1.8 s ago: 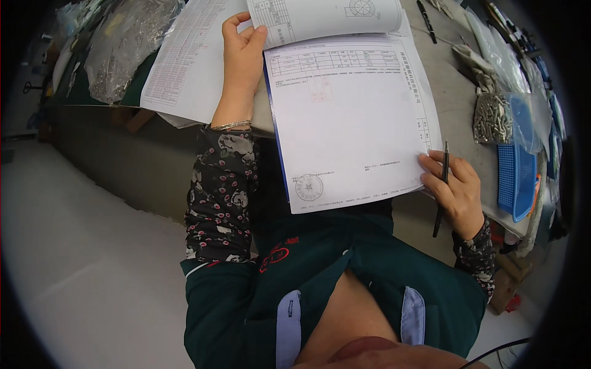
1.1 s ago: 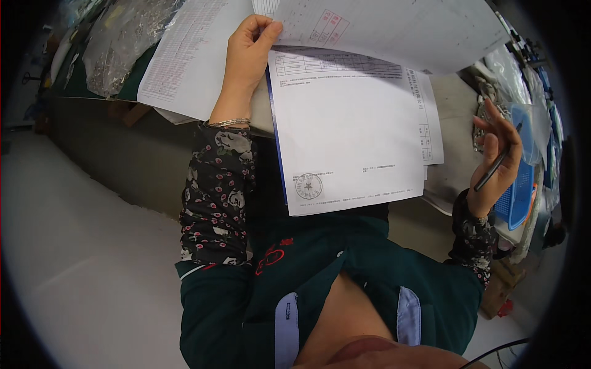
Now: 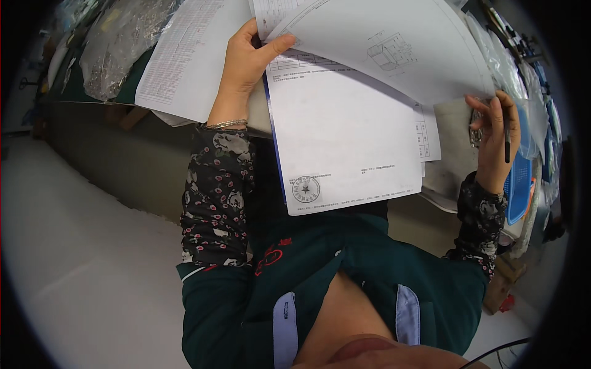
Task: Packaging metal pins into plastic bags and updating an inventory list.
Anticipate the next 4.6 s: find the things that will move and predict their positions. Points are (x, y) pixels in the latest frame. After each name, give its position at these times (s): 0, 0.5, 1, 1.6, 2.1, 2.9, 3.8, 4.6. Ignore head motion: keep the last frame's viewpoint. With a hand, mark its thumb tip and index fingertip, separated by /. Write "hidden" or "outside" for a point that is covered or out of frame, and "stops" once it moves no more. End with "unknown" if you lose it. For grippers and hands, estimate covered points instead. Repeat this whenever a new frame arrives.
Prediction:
black writing pen: (507, 138) (435, 190) (461, 168) (500, 122) (484, 195) (494, 200) (497, 204) (487, 197)
left hand: (285, 29)/(282, 24) (267, 22)/(276, 26) (264, 23)/(274, 24) (294, 38)/(283, 26) (277, 30)/(275, 25) (271, 32)/(269, 27) stops
right hand: (493, 98)/(485, 92) (426, 193)/(426, 179) (436, 170)/(447, 165) (492, 93)/(488, 79) (462, 247)/(468, 201) (541, 266)/(535, 248) (543, 256)/(538, 244) (543, 241)/(533, 233)

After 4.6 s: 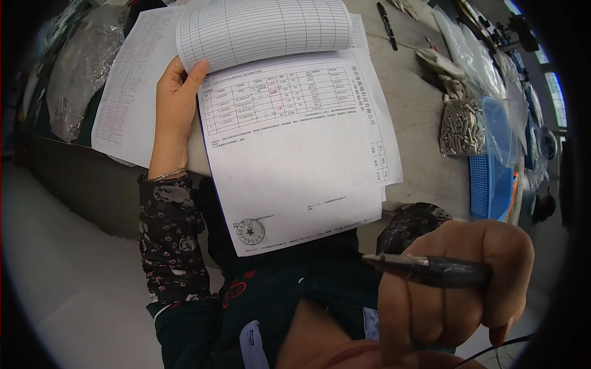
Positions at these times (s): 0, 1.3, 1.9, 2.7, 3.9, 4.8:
blue clipboard with stamped documents: (289, 140) (288, 141) (289, 140) (290, 132) (283, 131) outside
black writing pen: (436, 268) (445, 259) (454, 249) (432, 198) (420, 191) (412, 202)
left hand: (205, 61)/(206, 53) (207, 60)/(208, 53) (215, 55)/(218, 51) (211, 207)/(218, 193) (231, 228)/(226, 185) outside
right hand: (499, 333)/(491, 316) (496, 341)/(492, 325) (455, 248)/(438, 234) (407, 189)/(417, 191) (412, 179)/(417, 183) (401, 193)/(409, 193)

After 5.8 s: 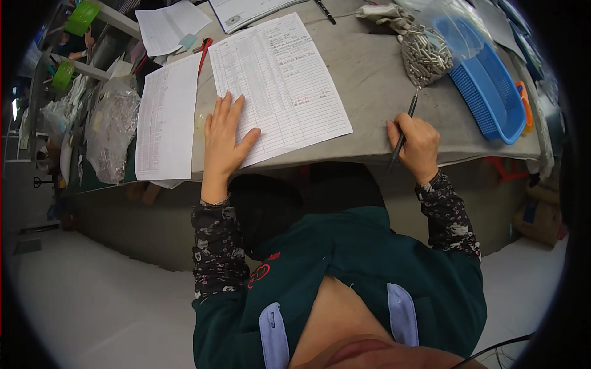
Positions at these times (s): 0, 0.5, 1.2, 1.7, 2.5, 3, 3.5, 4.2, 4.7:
black writing pen: (404, 131) (405, 136) (412, 137) (408, 127) (331, 60) stops
right hand: (388, 123)/(400, 129) (393, 130)/(396, 124) (402, 124)/(402, 121) (387, 115)/(387, 95) (295, 73)/(304, 73) stops

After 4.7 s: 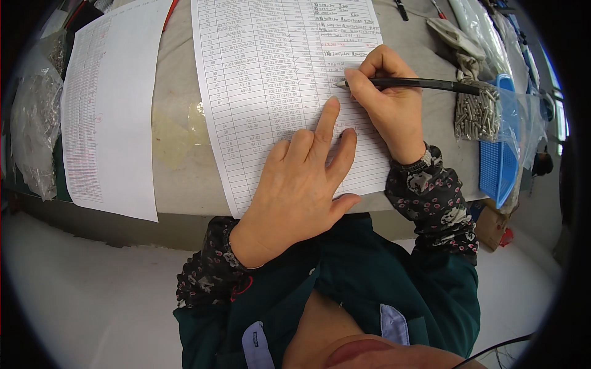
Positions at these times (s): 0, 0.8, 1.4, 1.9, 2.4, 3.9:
right hand: (347, 76)/(364, 82) (348, 76)/(363, 82) (348, 76)/(362, 82) (349, 76)/(364, 83) (350, 76)/(364, 83) (361, 65)/(364, 65)

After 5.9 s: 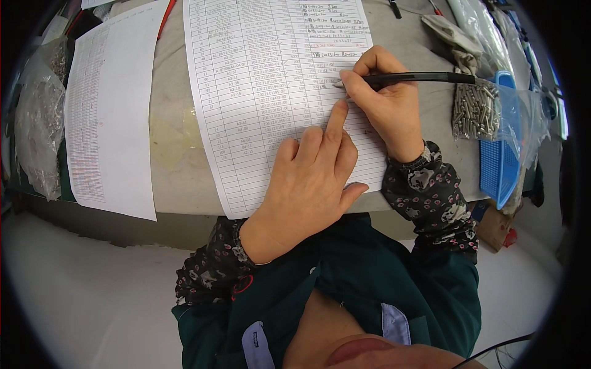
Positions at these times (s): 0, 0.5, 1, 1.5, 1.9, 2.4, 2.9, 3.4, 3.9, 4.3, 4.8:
right hand: (345, 77)/(356, 81) (344, 76)/(355, 82) (345, 76)/(357, 82) (347, 77)/(358, 82) (349, 76)/(360, 80) (356, 74)/(365, 80) (352, 76)/(362, 81) (353, 75)/(364, 81) stops

